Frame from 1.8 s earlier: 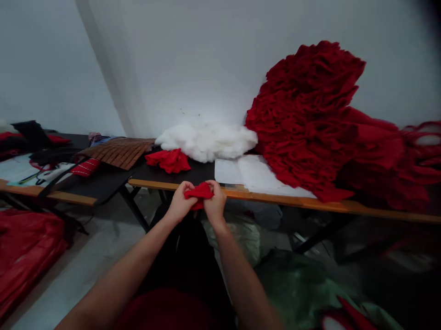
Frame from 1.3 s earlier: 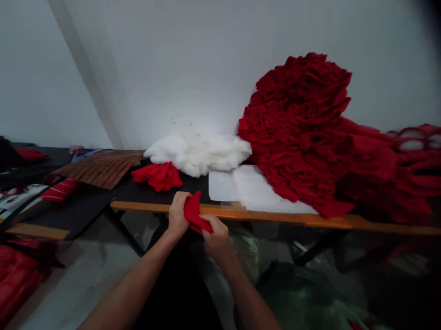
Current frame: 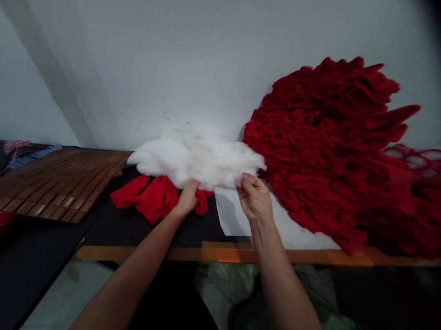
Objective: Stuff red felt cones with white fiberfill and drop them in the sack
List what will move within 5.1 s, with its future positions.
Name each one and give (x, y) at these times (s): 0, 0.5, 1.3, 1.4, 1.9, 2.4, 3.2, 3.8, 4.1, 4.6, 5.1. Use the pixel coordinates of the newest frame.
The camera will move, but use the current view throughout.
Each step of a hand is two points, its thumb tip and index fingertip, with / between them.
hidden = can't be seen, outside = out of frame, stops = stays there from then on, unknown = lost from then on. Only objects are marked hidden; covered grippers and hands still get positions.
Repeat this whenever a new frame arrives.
red felt cone: (202, 202) (209, 201) (227, 218) (222, 220) (218, 214) (221, 220) (225, 215) (228, 209) (234, 212) stops
small white fiberfill wisp: (240, 182) (213, 217) hidden hidden hidden hidden hidden hidden hidden hidden hidden
left hand: (198, 195)/(206, 184) (209, 205)/(206, 195) (221, 212)/(222, 203) (215, 199)/(218, 197) (222, 197)/(219, 194) (221, 194)/(220, 195) (221, 194)/(219, 190) (226, 183)/(219, 188) (229, 187)/(228, 189) (223, 183)/(224, 185) (227, 189)/(226, 188)
right hand: (240, 178)/(242, 176) (218, 217)/(209, 213) (230, 202)/(229, 201) (226, 204)/(225, 204) (223, 203)/(219, 197) (221, 204)/(219, 202) (218, 195)/(216, 195) (226, 192)/(224, 188) (227, 189)/(227, 187) (223, 188)/(223, 188) (224, 191)/(227, 195)

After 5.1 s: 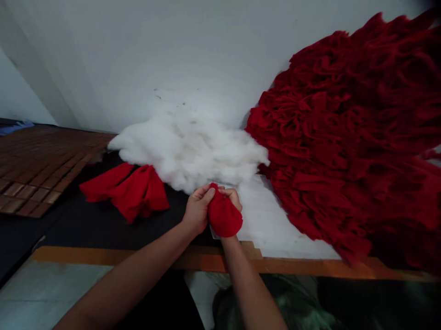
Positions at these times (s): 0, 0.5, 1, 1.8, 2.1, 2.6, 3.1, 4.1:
red felt cone: (223, 214) (193, 206) (195, 223) (184, 219) (184, 219) (201, 214) (208, 203) (216, 207)
large white fiberfill tuft: hidden hidden hidden (234, 178) (257, 197) (244, 236) hidden hidden
left hand: (218, 189)/(217, 187) (189, 173)/(185, 177) (189, 203)/(193, 192) (187, 166)/(190, 163) (185, 211)/(200, 187) (199, 209)/(203, 208) (226, 240)/(235, 242) (207, 196)/(214, 193)
right hand: (214, 190)/(219, 194) (213, 211)/(209, 212) (186, 185)/(181, 169) (234, 170)/(237, 165) (265, 196)/(271, 189) (254, 235)/(254, 221) (216, 214)/(208, 210) (204, 212)/(206, 196)

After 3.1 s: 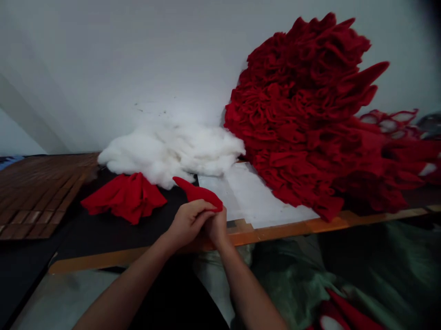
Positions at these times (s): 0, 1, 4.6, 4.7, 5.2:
left hand: (214, 217)/(222, 217) (192, 185)/(200, 183) (184, 172)/(192, 175) (181, 171)/(189, 172) (187, 171)/(194, 175)
right hand: (206, 201)/(199, 199) (194, 200)/(193, 186) (200, 215)/(193, 201) (201, 214)/(193, 202) (204, 199)/(202, 189)

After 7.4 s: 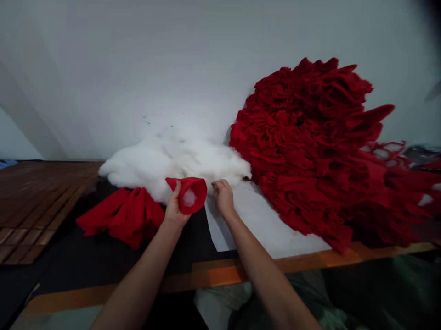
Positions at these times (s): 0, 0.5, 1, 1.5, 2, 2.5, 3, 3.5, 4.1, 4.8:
red felt cone: (190, 193) (204, 199) (200, 199) (202, 199) (203, 200) (226, 195) (217, 201) (223, 198) (219, 197) (218, 200)
large white fiberfill tuft: (189, 197) (203, 205) (200, 204) hidden hidden hidden hidden hidden hidden hidden
white fiberfill tuft: hidden (224, 193) (255, 222) (214, 208) (206, 212) (221, 206) (220, 207) (218, 209) stops
left hand: (179, 181)/(184, 178) (198, 185)/(203, 188) (190, 184)/(198, 186) (195, 187)/(203, 188) (196, 188)/(203, 190) (220, 205)/(212, 189) (212, 207)/(211, 198) (215, 206)/(211, 195) (215, 207)/(211, 199) (210, 205)/(209, 200)
right hand: (212, 187)/(207, 181) (209, 199)/(210, 197) (259, 216)/(250, 205) (220, 209)/(214, 197) (212, 214)/(209, 203) (229, 207)/(231, 196) (224, 211)/(224, 200) (231, 209)/(232, 199) (225, 209)/(224, 196) (222, 212)/(224, 196)

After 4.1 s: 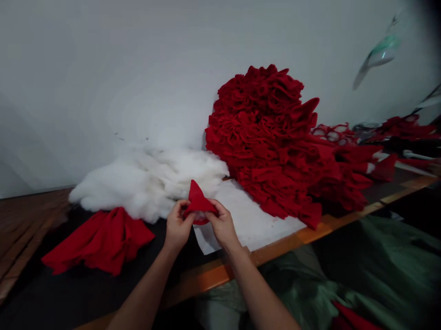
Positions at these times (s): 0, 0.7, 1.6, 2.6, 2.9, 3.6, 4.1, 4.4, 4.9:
red felt cone: (198, 202) (197, 205) (197, 205) (204, 208) (192, 210) (188, 213) (193, 217) stops
left hand: (195, 213)/(191, 205) (191, 212)/(189, 207) (194, 212)/(189, 206) (198, 215)/(192, 207) (179, 199)/(188, 198) (187, 208)/(180, 193) (186, 207)/(188, 196) (191, 211)/(192, 198) (194, 212)/(195, 204)
right hand: (205, 213)/(203, 200) (202, 216)/(203, 201) (204, 218)/(202, 202) (215, 208)/(212, 201) (204, 211)/(205, 201) (194, 228)/(186, 213) (198, 214)/(198, 203) (197, 214)/(196, 210) (203, 211)/(202, 205)

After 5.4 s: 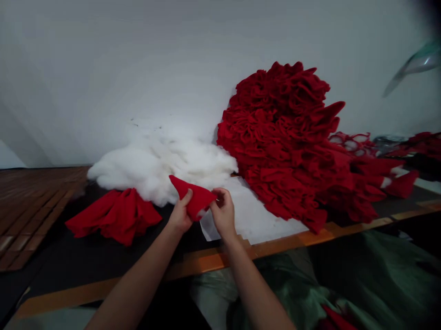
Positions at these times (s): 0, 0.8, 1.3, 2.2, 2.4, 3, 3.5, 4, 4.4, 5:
red felt cone: (195, 198) (182, 193) (174, 190) (192, 191) (193, 192) (205, 186) (200, 185) (201, 184) (201, 189) (201, 190)
white fiberfill tuft: hidden hidden hidden (248, 190) (201, 199) (205, 196) (201, 199) hidden hidden hidden
left hand: (192, 189)/(195, 189) (176, 183)/(181, 182) (166, 180)/(174, 176) (183, 178)/(190, 180) (187, 180)/(196, 182) (201, 186)/(195, 180) (200, 192)/(194, 186) (201, 195)/(196, 187) (199, 199)/(197, 185) (198, 197)/(199, 190)
right hand: (212, 200)/(214, 194) (209, 206)/(205, 197) (198, 179)/(193, 168) (247, 193)/(247, 190) (211, 201)/(209, 198) (214, 191)/(211, 183) (208, 194)/(208, 185) (210, 192)/(213, 184) (209, 199)/(204, 188) (209, 200)/(202, 193)

